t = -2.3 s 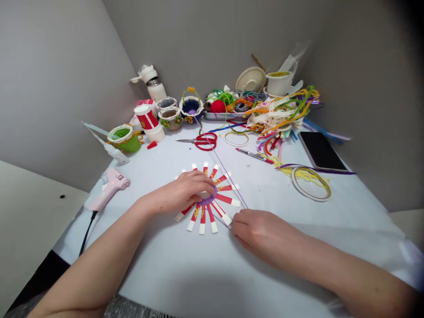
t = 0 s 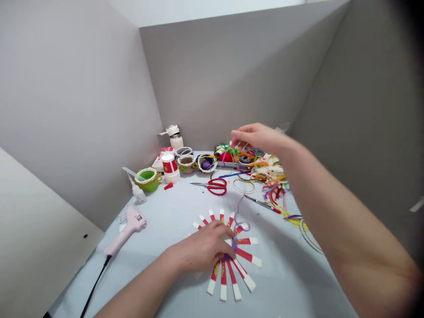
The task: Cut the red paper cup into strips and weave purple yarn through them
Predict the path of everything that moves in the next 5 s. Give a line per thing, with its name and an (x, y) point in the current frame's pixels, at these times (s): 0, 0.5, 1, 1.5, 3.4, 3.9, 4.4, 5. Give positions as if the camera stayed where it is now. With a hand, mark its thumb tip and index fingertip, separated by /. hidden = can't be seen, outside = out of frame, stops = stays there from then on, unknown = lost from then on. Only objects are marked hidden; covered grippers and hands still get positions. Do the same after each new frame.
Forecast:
purple yarn: (239, 203) (239, 220) (239, 220) (223, 202) (232, 177) (259, 203) (281, 225) (255, 212)
small dark blue woven basket with handle: (207, 163) (205, 158) (202, 156) stops
right hand: (232, 134)/(234, 145) (204, 164)/(204, 161) (211, 154)/(210, 150) (207, 151)/(210, 151) (215, 105)/(214, 107) unknown

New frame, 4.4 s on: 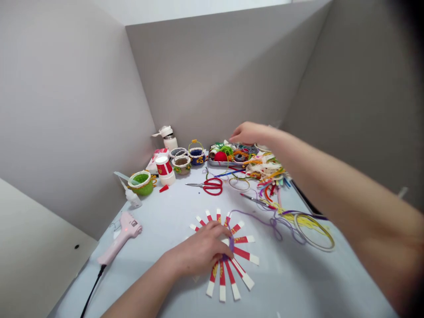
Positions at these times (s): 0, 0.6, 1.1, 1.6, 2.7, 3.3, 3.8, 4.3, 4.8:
red and white paper cup cut into strips: (223, 249) (222, 244) (222, 247) (224, 247) (223, 246) (220, 244) (217, 243) (218, 246) (218, 247)
purple yarn: (276, 223) (250, 211) hidden hidden (284, 226) (288, 227) (285, 227) (286, 227) (290, 227)
left hand: (224, 255)/(236, 262) (226, 255)/(236, 261) (224, 254)/(236, 261) (222, 252)/(236, 263) (223, 252)/(239, 237) (212, 245)/(232, 247) (206, 246)/(230, 251) (205, 247)/(229, 256) (206, 249)/(231, 259)
right hand: (230, 144)/(233, 144) (199, 144)/(201, 146) unknown

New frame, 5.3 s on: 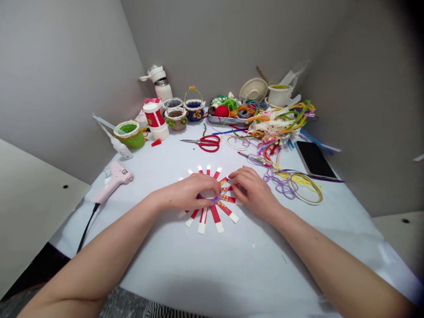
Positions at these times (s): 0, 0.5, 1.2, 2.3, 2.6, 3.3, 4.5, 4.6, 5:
left hand: (210, 201)/(221, 200) (214, 199)/(223, 189) (200, 193)/(217, 196) (205, 196)/(222, 194) (217, 201)/(221, 188) (201, 193)/(219, 196) (212, 200)/(220, 202) (210, 198)/(219, 201) (201, 194)/(214, 197)
right hand: (235, 184)/(234, 190) (240, 189)/(237, 193) (244, 213)/(243, 222) (238, 190)/(235, 194) (238, 191)/(235, 195) (241, 208)/(233, 214) (238, 193)/(236, 197) (238, 193)/(235, 196) (242, 203)/(232, 206)

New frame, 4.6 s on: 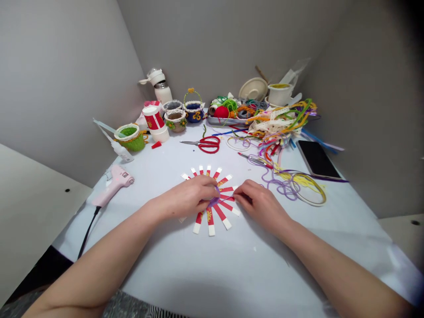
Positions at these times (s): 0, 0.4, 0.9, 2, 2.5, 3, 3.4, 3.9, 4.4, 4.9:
left hand: (209, 200)/(219, 203) (201, 196)/(214, 200) (195, 198)/(212, 204) (213, 200)/(221, 190) (201, 197)/(217, 202) (200, 198)/(219, 207) (210, 208)/(220, 208) (206, 198)/(216, 201) (202, 195)/(215, 201) (205, 201)/(218, 208)
right hand: (238, 194)/(235, 198) (242, 205)/(232, 208) (243, 217)/(237, 225) (237, 194)/(235, 198) (242, 221)/(239, 232) (237, 204)/(237, 210) (233, 194)/(235, 200) (235, 198)/(230, 200) (246, 218)/(243, 228) (241, 204)/(236, 209)

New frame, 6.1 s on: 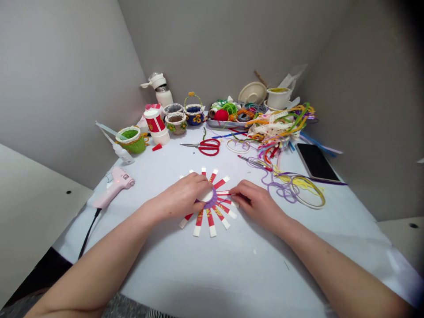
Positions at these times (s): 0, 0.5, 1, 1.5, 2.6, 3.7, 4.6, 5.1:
red and white paper cup cut into strips: (205, 197) (204, 200) (205, 200) (211, 203) (207, 198) (211, 204) (205, 196) (206, 200)
left hand: (206, 200)/(213, 195) (196, 203)/(214, 198) (196, 204)/(214, 199) (205, 205)/(222, 205) (206, 200)/(217, 193) (203, 203)/(226, 200) (203, 196)/(218, 199) (203, 200)/(219, 205)
right hand: (234, 195)/(229, 198) (241, 227)/(240, 239) (244, 214)/(239, 222) (235, 196)/(231, 200) (243, 218)/(237, 227) (236, 199)/(237, 205) (241, 218)/(236, 226) (245, 211)/(242, 218)

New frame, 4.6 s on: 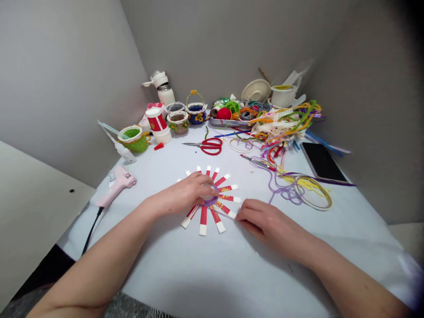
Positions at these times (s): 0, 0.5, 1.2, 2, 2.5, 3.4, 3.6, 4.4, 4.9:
red and white paper cup cut into strips: (207, 196) (208, 200) (211, 203) (206, 198) (212, 207) (216, 201) (216, 201) (210, 199) (209, 199)
left hand: (205, 196)/(220, 199) (205, 200)/(221, 205) (216, 208)/(225, 209) (203, 201)/(217, 207) (209, 207)/(224, 217) (216, 205)/(223, 196) (215, 206)/(223, 195) (204, 202)/(224, 193) (206, 202)/(222, 198)
right hand: (243, 219)/(238, 227) (247, 212)/(244, 219) (240, 202)/(239, 206) (247, 223)/(244, 234) (242, 198)/(241, 204) (241, 198)/(240, 204) (242, 198)/(241, 204) (242, 219)/(237, 227) (249, 214)/(245, 221)

